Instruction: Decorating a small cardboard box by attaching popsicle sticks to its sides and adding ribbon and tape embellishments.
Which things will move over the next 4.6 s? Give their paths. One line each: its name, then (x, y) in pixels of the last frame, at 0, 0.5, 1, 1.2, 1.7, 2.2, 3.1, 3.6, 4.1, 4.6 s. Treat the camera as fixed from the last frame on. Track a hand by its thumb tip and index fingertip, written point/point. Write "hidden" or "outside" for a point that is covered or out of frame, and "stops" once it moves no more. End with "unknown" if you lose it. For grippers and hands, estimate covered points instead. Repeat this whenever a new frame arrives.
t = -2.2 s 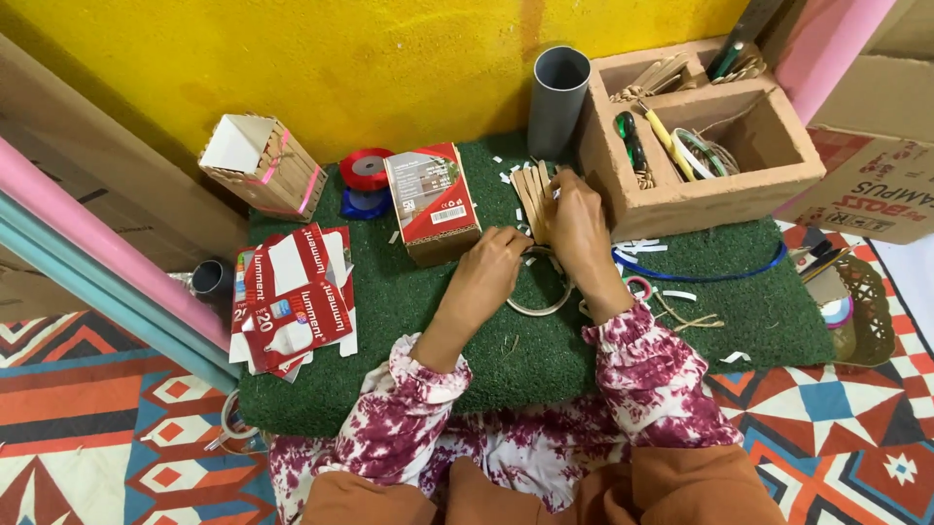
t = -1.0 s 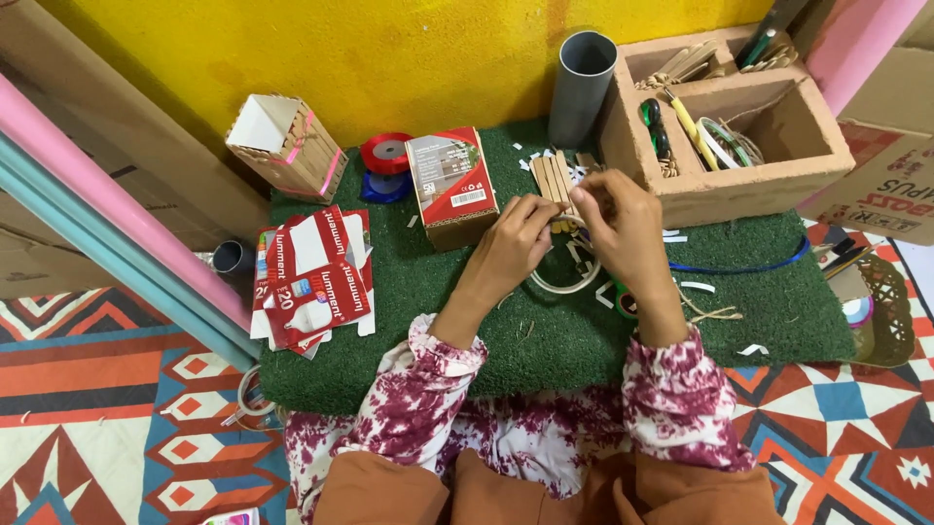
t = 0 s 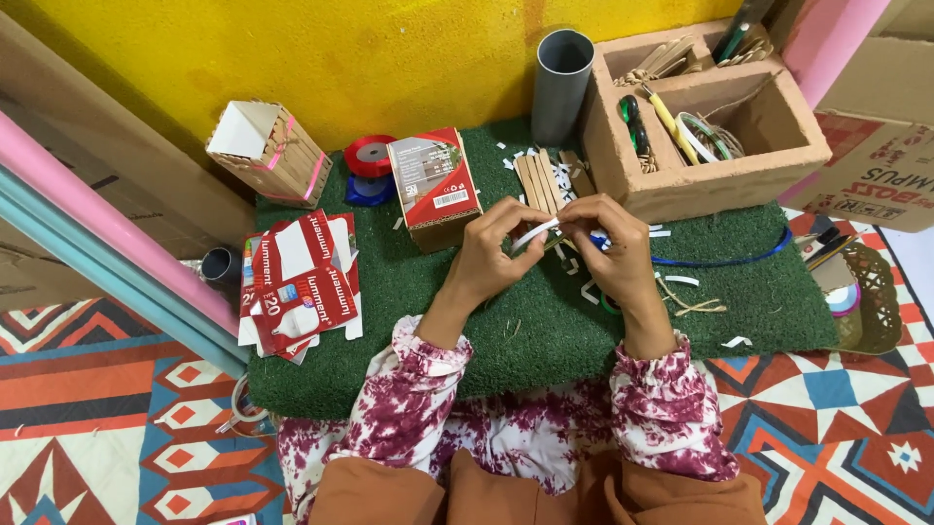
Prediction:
white double-sided tape roll: (536, 235) (547, 248) (648, 249) (659, 251) (560, 267) (541, 265) (535, 267) stops
green-handled scissors: (609, 281) (609, 281) (609, 281) (609, 281) (605, 280) (602, 278) (626, 276) (651, 281) (644, 273) (588, 300)
left hand: (544, 232)/(548, 220) (535, 225)/(540, 217) (592, 214)/(596, 210) (597, 209)/(597, 206) (552, 253)/(562, 231) (531, 257)/(536, 240) (528, 254)/(534, 241) (529, 261)/(532, 246) stops
right hand: (562, 220)/(558, 217) (569, 217)/(559, 212) (647, 208)/(636, 197) (665, 210)/(655, 198) (587, 235)/(571, 230) (627, 275)/(624, 265) (630, 307)/(661, 264) (658, 318)/(697, 273) (654, 311)/(684, 267) (610, 342)/(625, 284)

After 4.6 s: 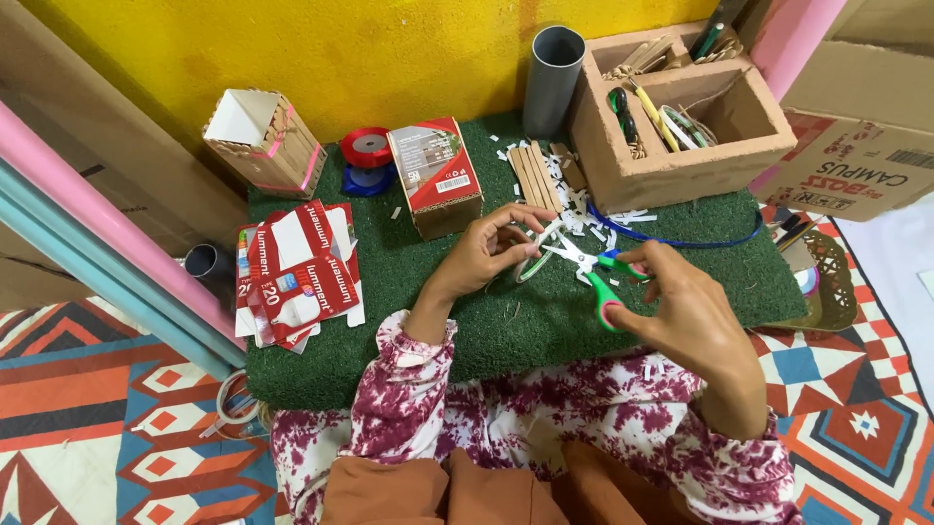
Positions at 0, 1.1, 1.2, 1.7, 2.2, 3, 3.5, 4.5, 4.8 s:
white double-sided tape roll: (537, 249) (542, 257) (541, 256) (539, 252) (528, 251) (533, 253) (533, 253) (555, 237) (596, 238)
green-handled scissors: (595, 273) (585, 278) (586, 272) (615, 257) (556, 294) stops
blue ribbon strip: (682, 245) (682, 245) (682, 245) (682, 245) (682, 245) (685, 241) (708, 213) (708, 226) (708, 226)
left hand: (534, 247)/(541, 230) (548, 266)/(556, 240) (548, 266)/(558, 239) (541, 254)/(540, 201) (538, 255)/(533, 203) (544, 261)/(544, 210) (546, 262)/(546, 211) (533, 221)/(540, 202) (522, 213)/(546, 201)
right hand: (612, 317)/(624, 262) (601, 317)/(608, 276) (603, 313)/(612, 267) (616, 292)/(640, 254) (567, 321)/(574, 291) (633, 242)/(632, 236) (706, 218)/(704, 220) (581, 246)/(594, 220) (630, 236)/(639, 220)

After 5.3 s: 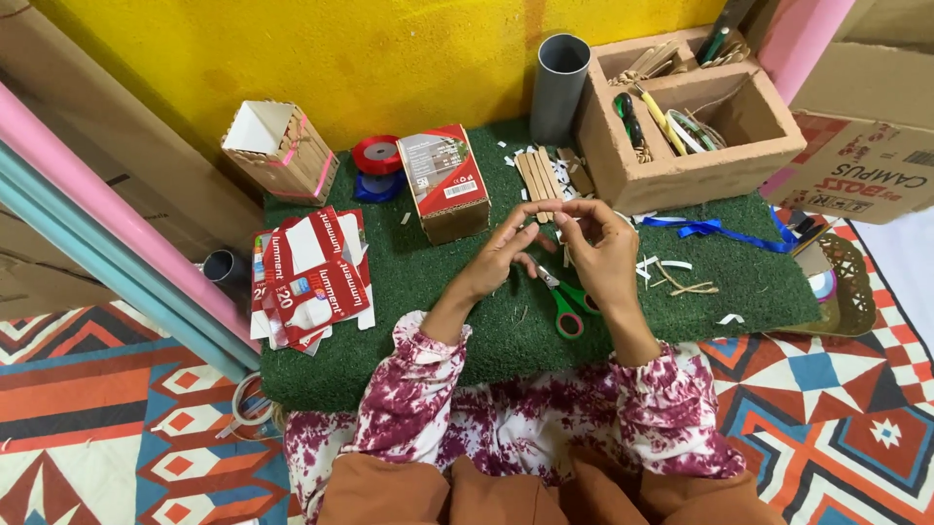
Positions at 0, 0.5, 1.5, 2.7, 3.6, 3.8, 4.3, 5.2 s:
wooden popsicle stick: hidden hidden (532, 176) (551, 147) (552, 163) (551, 164) (548, 170) (563, 163)
left hand: (537, 223)/(557, 201) (542, 223)/(550, 186) (529, 202)/(521, 198) (530, 181)/(534, 171) (534, 185)/(542, 177) stops
right hand: (559, 217)/(559, 210) (566, 183)/(566, 186) (542, 181)/(541, 168) (539, 169)/(539, 173) (545, 179)/(545, 181) (547, 178)/(547, 181) (545, 176)/(550, 181) (545, 168)/(550, 156)

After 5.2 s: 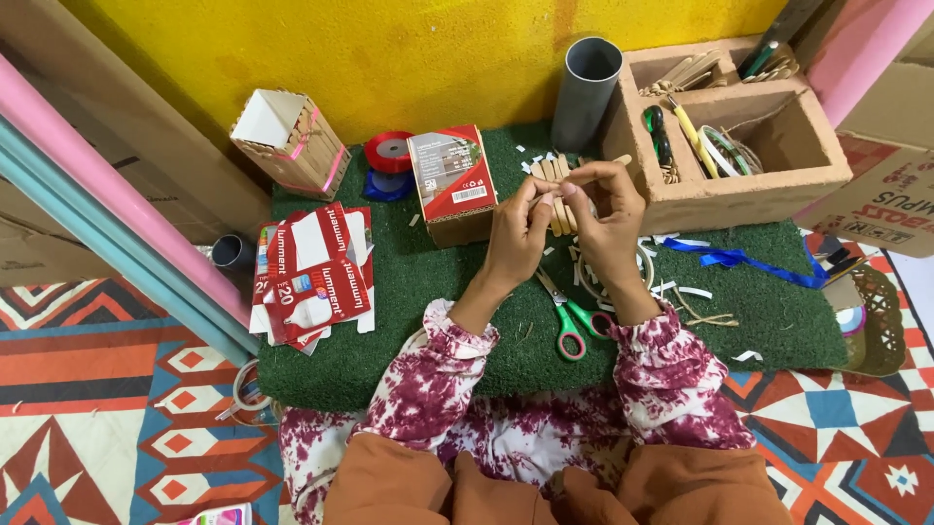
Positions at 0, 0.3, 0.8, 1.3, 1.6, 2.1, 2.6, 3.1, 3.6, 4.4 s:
wooden popsicle stick: (585, 179) (581, 181) (577, 183) (578, 185) (578, 183) (577, 171) (575, 171) (593, 168) (526, 186) (536, 197)
left hand: (549, 198)/(560, 194) (553, 199)/(558, 197) (547, 194)/(552, 195) (554, 200)/(555, 202) (553, 201)/(551, 203) (555, 198)/(552, 205) (551, 201)/(551, 205) (567, 205)/(580, 182) (529, 191)/(533, 180) (540, 195)/(538, 189)
right hand: (566, 184)/(572, 172) (593, 174)/(582, 164) (561, 189)/(571, 170) (562, 191)/(566, 183) (570, 189)/(566, 182) (561, 189)/(566, 185) (562, 191)/(564, 193) (582, 186)/(595, 176) (556, 202)/(558, 190) (554, 201)/(548, 192)

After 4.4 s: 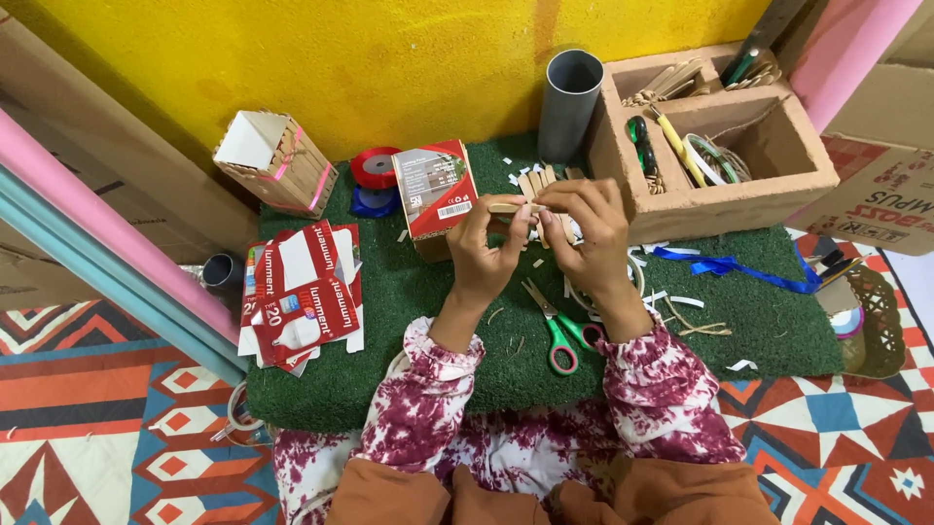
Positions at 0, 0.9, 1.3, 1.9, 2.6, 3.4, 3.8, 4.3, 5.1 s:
left hand: (526, 207)/(524, 201) (532, 211)/(531, 207) (536, 213)/(534, 211) (533, 211)/(532, 209) (535, 213)/(536, 208) (537, 212)/(537, 210) (538, 217)/(536, 217) stops
right hand: (540, 211)/(535, 203) (549, 211)/(546, 205) (546, 209)/(551, 212) (551, 206)/(551, 216) (555, 201)/(556, 207) (550, 202)/(557, 203) (558, 203)/(559, 200) (564, 200)/(565, 202) (554, 201)/(555, 208)

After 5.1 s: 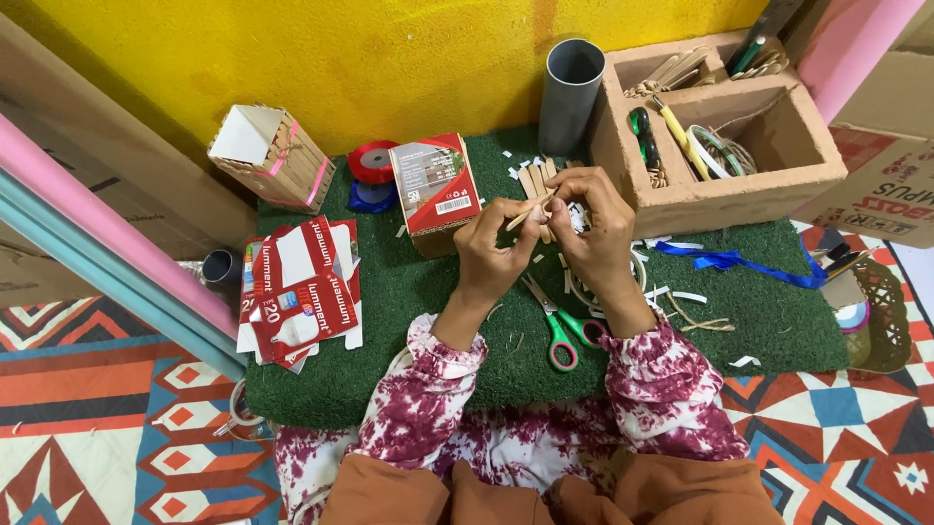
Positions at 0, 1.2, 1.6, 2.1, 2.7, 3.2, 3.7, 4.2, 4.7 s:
wooden popsicle stick: (533, 207) (521, 198) (545, 164) (474, 170) (412, 211) stops
left hand: (535, 208)/(531, 212) (521, 206)/(510, 191) (385, 145)/(382, 125) (415, 178)/(405, 159) (399, 174)/(397, 170) (394, 179)/(389, 172) (397, 182)/(388, 171) (402, 184)/(386, 171) (396, 176)/(387, 172)
right hand: (553, 194)/(554, 201) (543, 192)/(539, 190) (565, 181)/(552, 174) (500, 208)/(497, 190) (434, 232)/(419, 215) (427, 232)/(420, 217) (428, 235)/(419, 219) (428, 235)/(413, 222) (434, 247)/(414, 228)

